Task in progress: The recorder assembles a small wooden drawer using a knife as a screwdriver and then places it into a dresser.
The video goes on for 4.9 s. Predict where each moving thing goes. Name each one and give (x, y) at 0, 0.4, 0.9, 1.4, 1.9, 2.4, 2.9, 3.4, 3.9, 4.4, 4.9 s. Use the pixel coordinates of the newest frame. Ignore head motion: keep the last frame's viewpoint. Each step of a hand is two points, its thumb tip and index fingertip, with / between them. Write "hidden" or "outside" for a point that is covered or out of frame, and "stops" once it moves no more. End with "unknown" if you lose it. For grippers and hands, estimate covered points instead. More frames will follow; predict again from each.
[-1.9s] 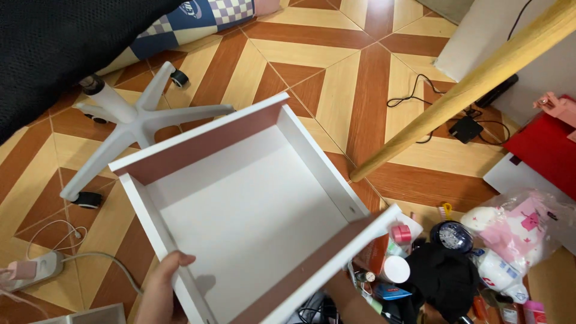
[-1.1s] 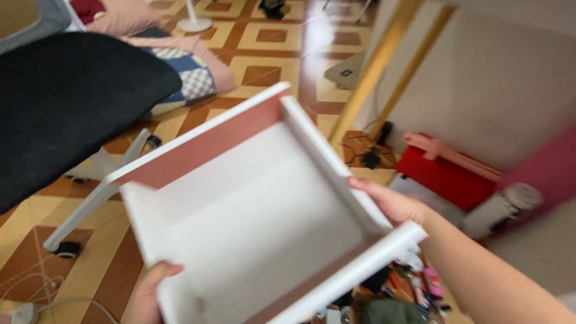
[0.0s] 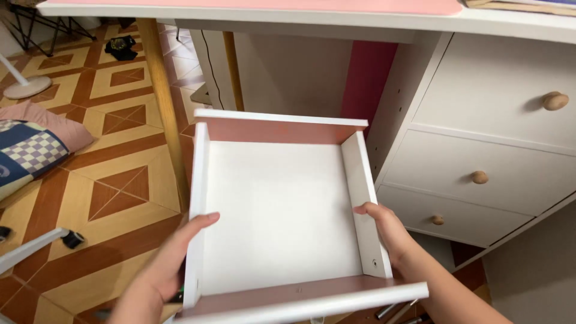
white wooden drawer with reddish-brown inner panels: (284, 221) (273, 209) (258, 203) (261, 191) (242, 181) (242, 189) (244, 187) (252, 225) (185, 228) (171, 229) (181, 218)
black cloth: (298, 251) (298, 251) (298, 251) (298, 251) (298, 251) (298, 251) (298, 251) (298, 251) (298, 251) (280, 247) (316, 221)
left hand: (220, 211)/(214, 216) (196, 224)/(195, 203) (192, 219)/(179, 199) (125, 203)/(161, 209) (130, 245)/(161, 232) (215, 241)/(213, 235) (204, 225)/(213, 228) (182, 224)/(183, 220) (121, 251)/(102, 230) (114, 256)/(78, 252) (146, 236)/(121, 224)
right hand: (357, 209)/(348, 214) (352, 210)/(343, 201) (334, 240)/(336, 212) (325, 220)/(320, 224) (306, 220)/(303, 223) (288, 232)/(290, 227) (294, 220)/(304, 203) (317, 230)/(308, 236) (280, 245)/(278, 247) (277, 271)/(269, 258) (325, 188)/(325, 181)

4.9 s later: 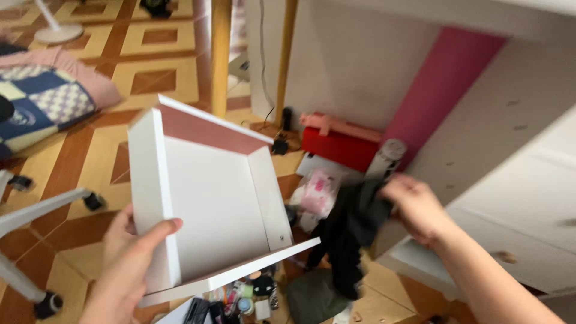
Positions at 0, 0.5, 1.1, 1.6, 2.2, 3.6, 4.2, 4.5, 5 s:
white wooden drawer with reddish-brown inner panels: (214, 207) (268, 216) (301, 241) (311, 230) (317, 235) (287, 225) (282, 208) (285, 213) (274, 206)
black cloth: (351, 229) (339, 200) (390, 250) (387, 210) (412, 187) hidden (303, 278) (512, 310) (421, 217)
left hand: (177, 222)/(150, 203) (240, 227)/(219, 200) (279, 275)/(260, 214) (276, 266)/(263, 210) (281, 272)/(266, 209) (258, 256)/(233, 202) (255, 238)/(228, 182) (255, 237)/(230, 182) (238, 221)/(218, 189)
right hand: (377, 199)/(373, 189) (388, 161)/(368, 148) (326, 187)/(331, 189) (331, 184)/(332, 180) (410, 172)/(379, 161) (316, 253)/(320, 211) (263, 271)/(263, 222) (308, 261)/(306, 241) (387, 208)/(386, 195)

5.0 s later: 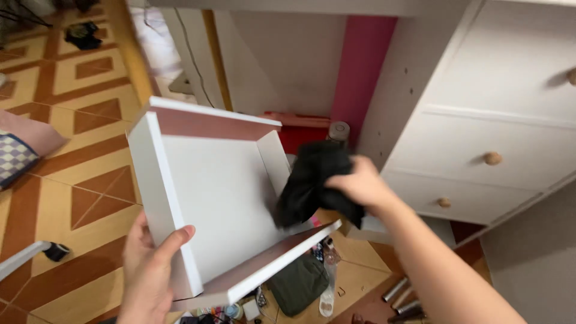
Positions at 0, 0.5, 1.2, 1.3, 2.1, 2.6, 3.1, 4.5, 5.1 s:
white wooden drawer with reddish-brown inner panels: (225, 207) (230, 210) (276, 174) (248, 179) (222, 213) (208, 216) (245, 205) (241, 183) (229, 168)
black cloth: (317, 184) (280, 194) (212, 223) (222, 249) (280, 167) (267, 158) (340, 152) (303, 173) (327, 156)
left hand: (189, 229)/(166, 204) (183, 219)/(196, 217) (188, 231)/(211, 219) (167, 228)/(195, 215) (164, 230)/(190, 225) (136, 234)/(180, 232) (133, 242)/(150, 237) (206, 251)/(210, 251) (144, 229)/(165, 229)
right hand: (329, 183)/(329, 172) (264, 231)/(299, 148) (210, 271)/(226, 210) (227, 290)/(237, 234) (282, 170)/(311, 137) (265, 179)/(291, 142) (339, 170)/(326, 159) (268, 196)/(304, 171) (277, 168)/(306, 155)

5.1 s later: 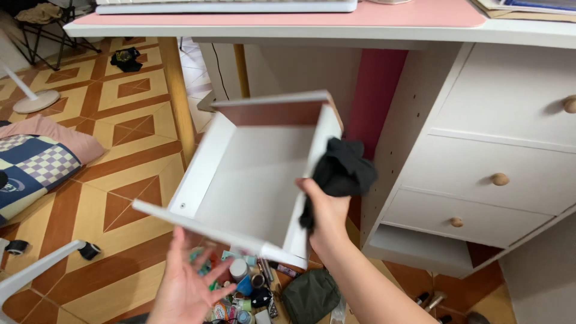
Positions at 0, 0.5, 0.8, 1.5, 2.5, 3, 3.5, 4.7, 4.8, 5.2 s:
white wooden drawer with reddish-brown inner panels: (252, 180) (255, 197) (262, 208) (282, 189) (266, 217) (239, 226) (250, 214) (260, 170) (262, 175) (264, 185)
black cloth: (340, 173) (329, 201) (327, 201) (256, 236) (246, 200) (381, 150) (358, 203) (379, 194) stops
left hand: (175, 231)/(191, 234) (284, 247)/(238, 203) (266, 211)/(251, 199) (172, 215)/(187, 222) (157, 206)/(175, 222) (135, 213)/(155, 232) (137, 193)/(157, 213) (134, 179)/(164, 185) (135, 190)/(169, 195) (166, 191)/(170, 205)
right hand: (295, 182)/(321, 171) (298, 193)/(329, 215) (297, 197)/(334, 217) (231, 282)/(252, 217) (243, 242)/(250, 190) (375, 151)/(380, 145) (364, 183)/(343, 188) (370, 169)/(340, 165) (374, 168)/(346, 165) (384, 167)/(348, 160)

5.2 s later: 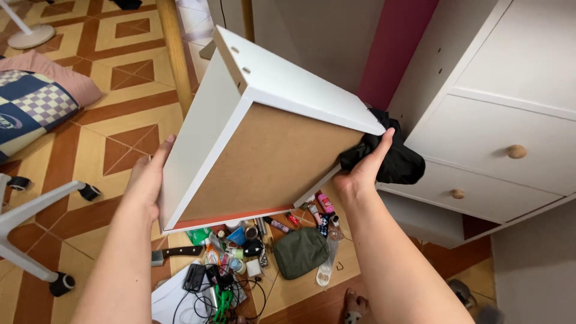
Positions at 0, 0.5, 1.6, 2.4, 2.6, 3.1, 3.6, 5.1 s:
white wooden drawer with reddish-brown inner panels: (265, 140) (280, 158) (288, 153) (292, 161) (275, 180) (228, 166) (185, 139) (305, 200)
black cloth: (389, 157) (403, 137) (198, 171) (235, 145) (346, 114) (352, 164) (331, 195) hidden
left hand: (163, 136)/(168, 153) (175, 135)/(204, 139) (207, 149)/(220, 149) (208, 156)/(222, 160) (205, 156)/(218, 164) (100, 146)/(131, 134) (56, 146)/(91, 125) (276, 115)/(318, 129)
right hand: (394, 130)/(357, 121) (397, 121)/(381, 128) (202, 200)/(232, 138) (258, 174)/(266, 129) (343, 135)/(359, 119) (350, 137)/(349, 149) (332, 190)/(344, 171) (281, 206)/(350, 151)

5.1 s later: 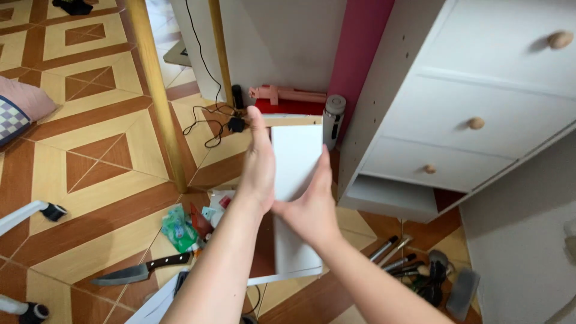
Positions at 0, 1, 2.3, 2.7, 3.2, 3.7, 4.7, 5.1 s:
white wooden drawer with reddish-brown inner panels: (284, 193) (303, 204) (386, 257) (380, 248) (369, 242) (379, 226) (390, 216) (395, 215)
left hand: (247, 112)/(289, 124) (216, 182)/(229, 210) (345, 236)/(341, 238) (343, 226)/(339, 221) (336, 224)/(332, 229) (347, 206)/(347, 213) (335, 201)/(328, 215) (316, 222)/(324, 224)
right hand: (261, 201)/(321, 142) (400, 172)/(373, 175) (443, 250)/(447, 257) (438, 242)/(445, 242) (438, 232)/(444, 233) (450, 227)/(435, 239) (362, 275)/(361, 271) (356, 273)/(350, 271)

